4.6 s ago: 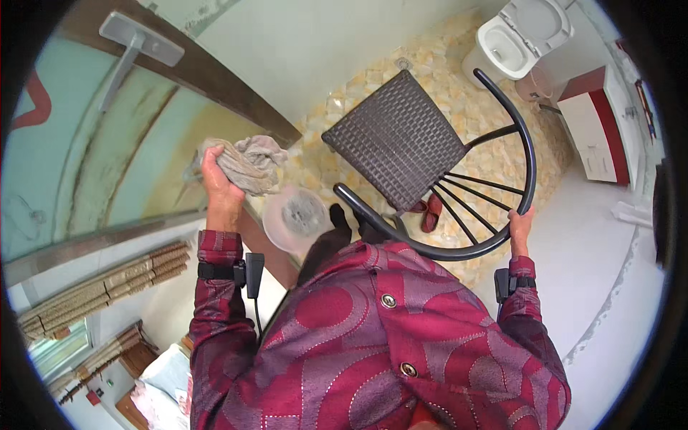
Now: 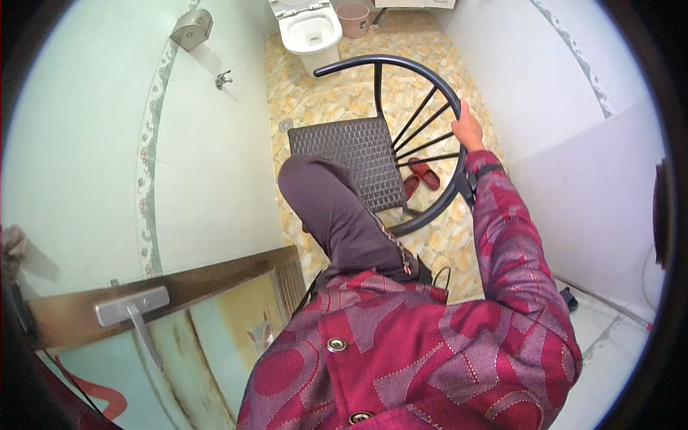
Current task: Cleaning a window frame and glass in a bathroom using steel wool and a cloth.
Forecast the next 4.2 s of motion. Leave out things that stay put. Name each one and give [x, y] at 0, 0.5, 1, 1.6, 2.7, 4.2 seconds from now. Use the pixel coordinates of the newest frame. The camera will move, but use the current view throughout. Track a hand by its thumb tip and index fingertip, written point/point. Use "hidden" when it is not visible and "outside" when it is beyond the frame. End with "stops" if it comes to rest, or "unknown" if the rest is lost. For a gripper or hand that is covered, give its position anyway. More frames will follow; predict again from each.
right hand: [458, 121]/[464, 99] [462, 133]/[470, 120] [470, 150]/[480, 149] [466, 154]/[478, 151] unknown

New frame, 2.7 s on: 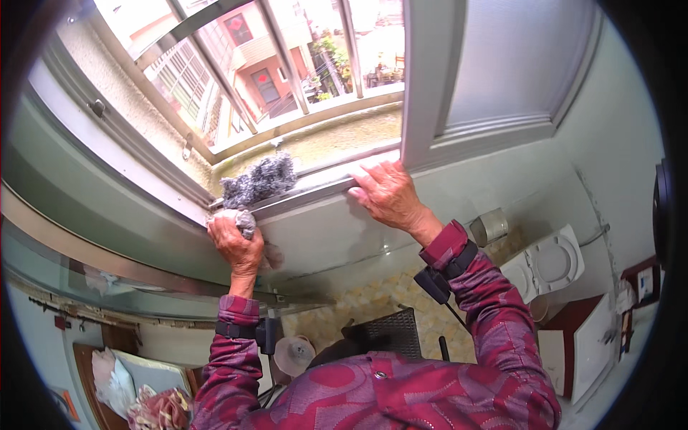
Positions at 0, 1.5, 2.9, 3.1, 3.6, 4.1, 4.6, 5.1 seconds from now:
grey-beige cloth: [239, 221] [245, 217] [251, 210] [253, 211] [253, 223] [258, 220] [251, 223] [245, 225]
frosted sliding window pane: [505, 64] outside outside outside outside outside [525, 21] [525, 21]
left hand: [249, 225]/[231, 215] [254, 214]/[239, 207] [257, 217]/[232, 201] [261, 214]/[247, 208] [263, 222]/[252, 216] [272, 223]/[256, 211] [258, 227]/[244, 214] [251, 226]/[240, 216]
right hand: [358, 192]/[355, 175] [387, 124]/[398, 121] [381, 119]/[388, 117] [411, 120]/[412, 108] [410, 122]/[407, 106] [419, 121]/[416, 105] [390, 204]/[376, 178] [386, 196]/[374, 171]

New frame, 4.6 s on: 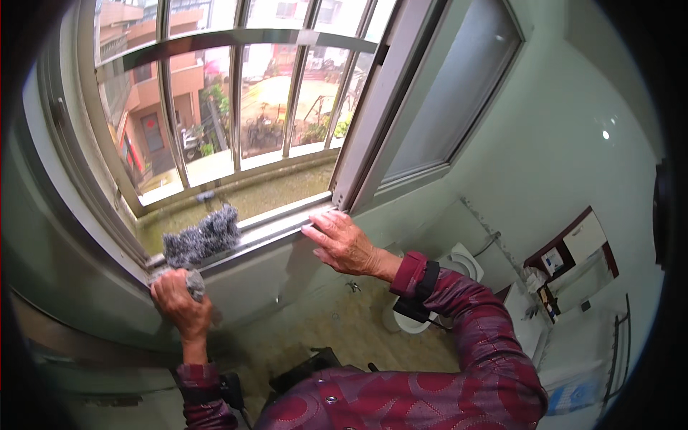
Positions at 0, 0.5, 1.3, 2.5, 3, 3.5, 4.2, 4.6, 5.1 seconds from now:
grey-beige cloth: [192, 283] [188, 285] [195, 285] [381, 170] [274, 159] [298, 158] [308, 177] stops
grey steel wool pad: [202, 238] [202, 238] [202, 238] [211, 229] [250, 220] [245, 212] outside [351, 75] outside
left hand: [195, 287]/[181, 274] [188, 286]/[178, 276] [196, 285]/[186, 274] [219, 232]/[194, 211] [253, 225]/[234, 211] [250, 224]/[231, 214] outside [348, 90]/[339, 82] outside
right hand: [318, 252]/[307, 230] [313, 245]/[305, 224] [308, 236]/[312, 223] [403, 192]/[390, 165] [303, 169]/[295, 149] [292, 178]/[289, 173] [296, 247]/[296, 223] [293, 245]/[296, 221] [290, 248]/[293, 225]

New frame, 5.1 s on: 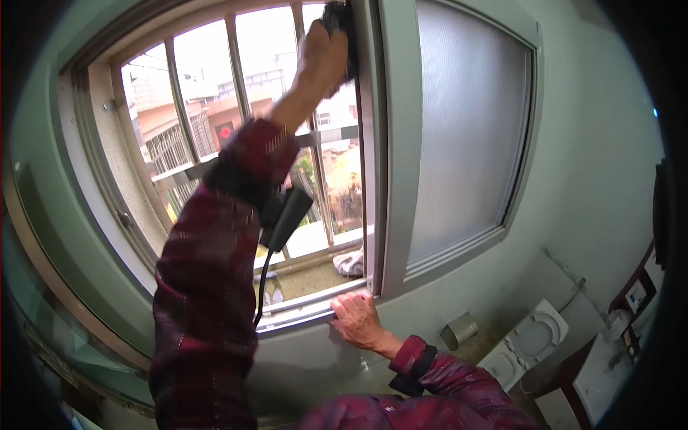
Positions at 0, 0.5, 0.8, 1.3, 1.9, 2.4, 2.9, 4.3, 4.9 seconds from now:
grey steel wool pad: [339, 38] [327, 36] [403, 103] [370, 97] [379, 283] [351, 286] [350, 286] [290, 309] [185, 271]
left hand: [340, 35]/[338, 46] [339, 10]/[317, 14] [398, 125]/[389, 89] [364, 102]/[350, 102] [358, 281]/[366, 260] [337, 291]/[347, 280] [356, 286]/[357, 284] [161, 365]/[112, 361] [167, 366]/[123, 363]
right hand: [332, 325]/[334, 306] [332, 325]/[332, 306] [334, 320]/[336, 301] [338, 321]/[336, 306] [341, 315]/[335, 300] [360, 305]/[359, 301] [353, 314]/[352, 309] [294, 310]/[287, 314] [209, 276]/[198, 275]

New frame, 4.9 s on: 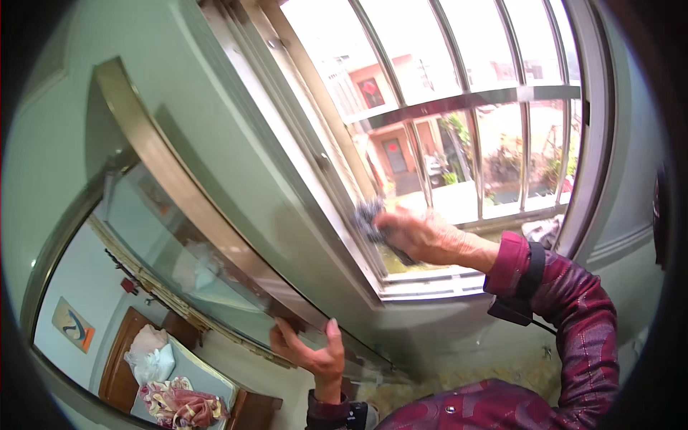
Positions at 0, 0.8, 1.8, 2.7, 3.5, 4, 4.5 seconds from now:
grey steel wool pad: [373, 223] [384, 268] [269, 29] [250, 95] [337, 201] [346, 230] [373, 277]
right hand: [404, 230]/[392, 228] [396, 279]/[397, 279] [275, 24]/[275, 23] [244, 97]/[247, 92] [351, 208]/[343, 195] [355, 224]/[354, 215] [382, 271]/[373, 273]

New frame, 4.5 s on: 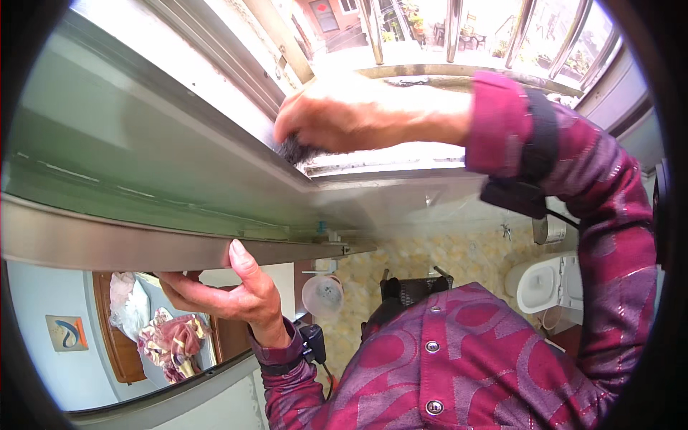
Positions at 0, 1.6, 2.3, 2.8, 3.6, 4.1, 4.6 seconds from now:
grey steel wool pad: [296, 147] [348, 150] [367, 117] [517, 124] [524, 124] [473, 106] [457, 136]
left hand: [230, 243]/[156, 259] [355, 191]/[352, 167] [354, 189]/[353, 173] [353, 191]/[349, 179] [356, 191]/[352, 176] [352, 187]/[349, 170] [475, 104]/[461, 83]
right hand: [309, 136]/[295, 141] [386, 154]/[367, 137] [383, 115]/[374, 105] [536, 123]/[529, 125] [534, 128]/[535, 124] [460, 99]/[474, 82] [503, 176]/[511, 142]

